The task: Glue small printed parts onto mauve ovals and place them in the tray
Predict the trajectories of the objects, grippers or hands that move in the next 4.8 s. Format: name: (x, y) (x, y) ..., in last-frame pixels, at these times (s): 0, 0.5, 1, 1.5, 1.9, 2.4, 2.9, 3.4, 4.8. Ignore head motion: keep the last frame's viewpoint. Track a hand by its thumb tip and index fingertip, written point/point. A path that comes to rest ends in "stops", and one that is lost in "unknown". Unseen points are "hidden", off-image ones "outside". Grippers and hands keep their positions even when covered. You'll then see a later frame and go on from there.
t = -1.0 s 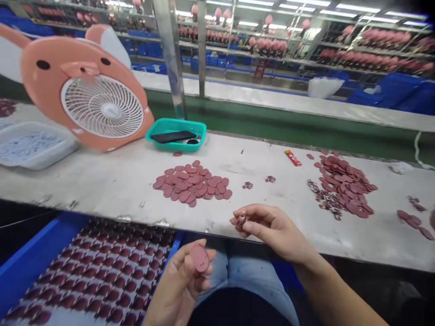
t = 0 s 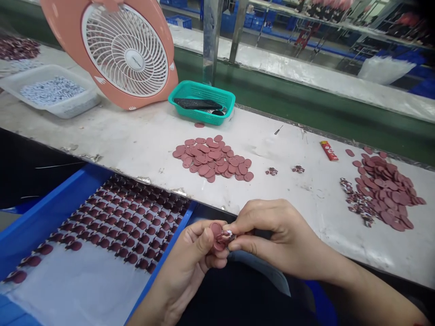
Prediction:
mauve oval: (217, 236) (217, 238) (218, 245) (219, 243) (216, 238) (215, 234) (224, 228) (212, 201) (60, 254)
small printed part: (227, 236) (228, 238) (237, 259) (245, 263) (234, 247) (229, 239) (233, 227) (221, 206) hidden
left hand: (216, 226)/(225, 233) (216, 229)/(224, 234) (218, 241)/(226, 238) (220, 240)/(226, 237) (215, 228)/(224, 235) (218, 231)/(221, 230) (218, 218)/(234, 218) (218, 212)/(209, 212) (76, 234)/(64, 235)
right hand: (227, 247)/(224, 240) (229, 248)/(221, 248) (232, 263)/(223, 263) (236, 260)/(222, 254) (231, 251)/(219, 242) (226, 244)/(218, 246) (237, 234)/(229, 235) (220, 216)/(212, 210) (269, 168)/(283, 152)

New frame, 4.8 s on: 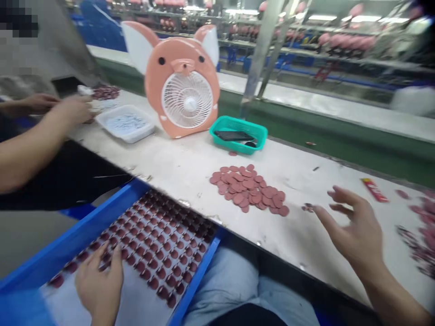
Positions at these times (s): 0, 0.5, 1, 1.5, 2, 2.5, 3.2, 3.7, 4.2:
clear glue bottle: (307, 180) (307, 180) (307, 180) (305, 171) (293, 243) (311, 265) (369, 314) (363, 313) (364, 309)
mauve oval: hidden hidden hidden (245, 208) (265, 260) (236, 261) (254, 267) stops
small printed part: hidden hidden (327, 150) (322, 167) (315, 190) stops
left hand: (122, 241)/(111, 240) (234, 200)/(233, 193) (241, 197)/(242, 192) (241, 204)/(242, 207) (274, 268)/(271, 250) (237, 264)/(238, 248) (255, 276)/(248, 250) stops
right hand: (313, 204)/(328, 188) (325, 151)/(331, 146) (323, 151)/(324, 149) (297, 172)/(296, 170) (266, 245)/(269, 233) (303, 273)/(296, 246) outside/(335, 276) outside/(333, 276) outside/(334, 272)

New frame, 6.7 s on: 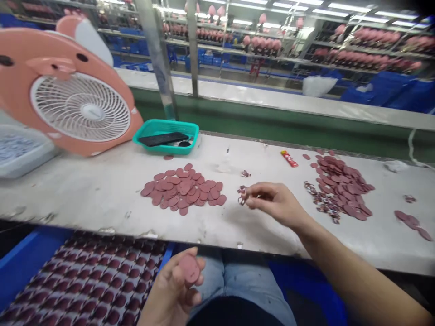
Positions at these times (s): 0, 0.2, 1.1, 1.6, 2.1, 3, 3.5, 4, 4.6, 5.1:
mauve oval: (189, 268) (189, 279) (185, 285) (181, 296) (176, 300) (172, 296) (166, 296) (155, 255) (80, 306) outside
small printed part: (243, 196) (201, 262) (187, 283) (176, 308) (168, 319) (165, 307) (156, 313) (141, 276) outside outside
left hand: (185, 261)/(193, 254) (185, 270)/(198, 263) (180, 277)/(197, 275) (184, 295)/(193, 281) (176, 309)/(185, 284) (168, 292)/(184, 279) (160, 296)/(179, 280) (154, 282)/(155, 274) (59, 324)/(68, 321) outside
right hand: (243, 201)/(241, 199) (206, 271)/(205, 259) (194, 290)/(192, 284) (193, 312)/(184, 310) (193, 312)/(184, 316) (183, 304)/(173, 304) (174, 310)/(164, 311) (165, 273)/(150, 271) (149, 325)/(144, 325) (193, 263)/(184, 267)

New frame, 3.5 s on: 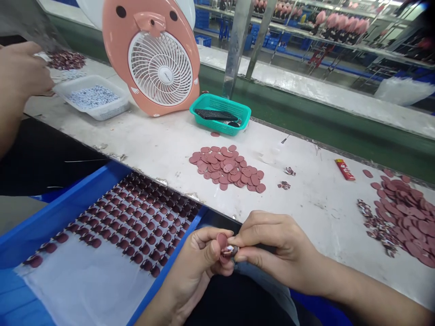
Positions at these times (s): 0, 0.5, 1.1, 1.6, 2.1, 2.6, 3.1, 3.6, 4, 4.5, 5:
clear glue bottle: (277, 152) (277, 152) (277, 152) (277, 152) (277, 152) (277, 152) (277, 152) (284, 153) (284, 188) (258, 215) (300, 231)
mauve oval: (222, 244) (212, 209) (139, 226) (101, 253) (103, 251) (101, 251) hidden hidden hidden hidden hidden
mauve oval: hidden hidden hidden hidden hidden hidden hidden hidden (238, 200) (232, 226) (204, 229)
small printed part: (230, 250) (207, 219) (131, 234) (90, 260) (92, 258) (91, 258) hidden hidden hidden hidden hidden
left hand: (223, 241)/(229, 236) (212, 229)/(204, 224) (128, 231)/(129, 232) (101, 251)/(97, 252) (103, 251)/(98, 250) (98, 247)/(98, 248) (148, 217)/(139, 206) (225, 188)/(228, 188) (233, 195)/(238, 200) (245, 240)/(233, 221) (199, 230)/(211, 207)
right hand: (235, 256)/(228, 253) (220, 226)/(212, 219) (207, 258)/(203, 256) (235, 228)/(230, 229) (241, 223)/(237, 221) (280, 187)/(281, 187) (275, 158)/(284, 150) (269, 155)/(271, 154) (255, 195)/(260, 192) (249, 212)/(248, 208) (312, 233)/(285, 216)

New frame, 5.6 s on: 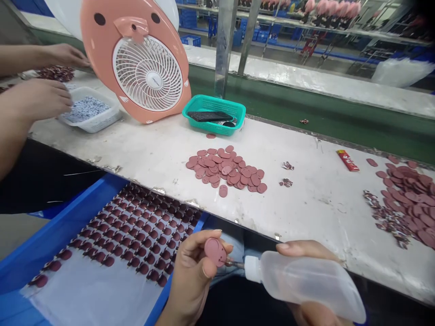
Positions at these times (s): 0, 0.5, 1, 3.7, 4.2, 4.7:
clear glue bottle: (306, 280) (299, 281) (296, 279) (273, 149) stops
small printed part: (286, 183) (286, 183) (286, 183) (286, 183) (284, 178) (285, 231)
small printed part: hidden hidden hidden (294, 161) (299, 170) (305, 183)
right hand: (317, 319)/(284, 250) (300, 307)/(284, 251) (305, 305)/(284, 247) (293, 158)/(294, 157) (282, 180)/(283, 179) (295, 240)/(289, 232)

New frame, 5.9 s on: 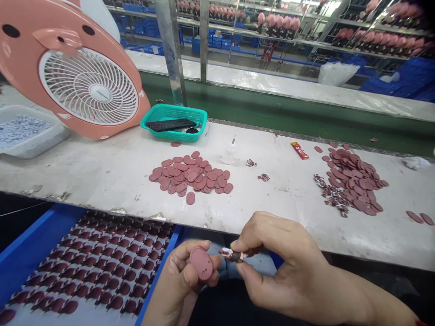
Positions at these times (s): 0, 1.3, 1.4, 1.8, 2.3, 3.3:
mauve oval: (201, 264) (209, 258) (208, 259) (207, 263) (207, 268) (200, 274)
small printed part: (231, 254) (218, 250) (216, 251) (218, 255) (218, 265) (212, 268)
left hand: (195, 263)/(205, 247) (201, 252)/(216, 257) (201, 251)/(217, 255) (201, 254)/(218, 253) (201, 264)/(216, 261) (193, 269)/(209, 264)
right hand: (245, 257)/(239, 259) (222, 257)/(217, 256) (222, 260)/(218, 257) (222, 263)/(218, 262) (218, 273)/(217, 277) (209, 282)/(203, 279)

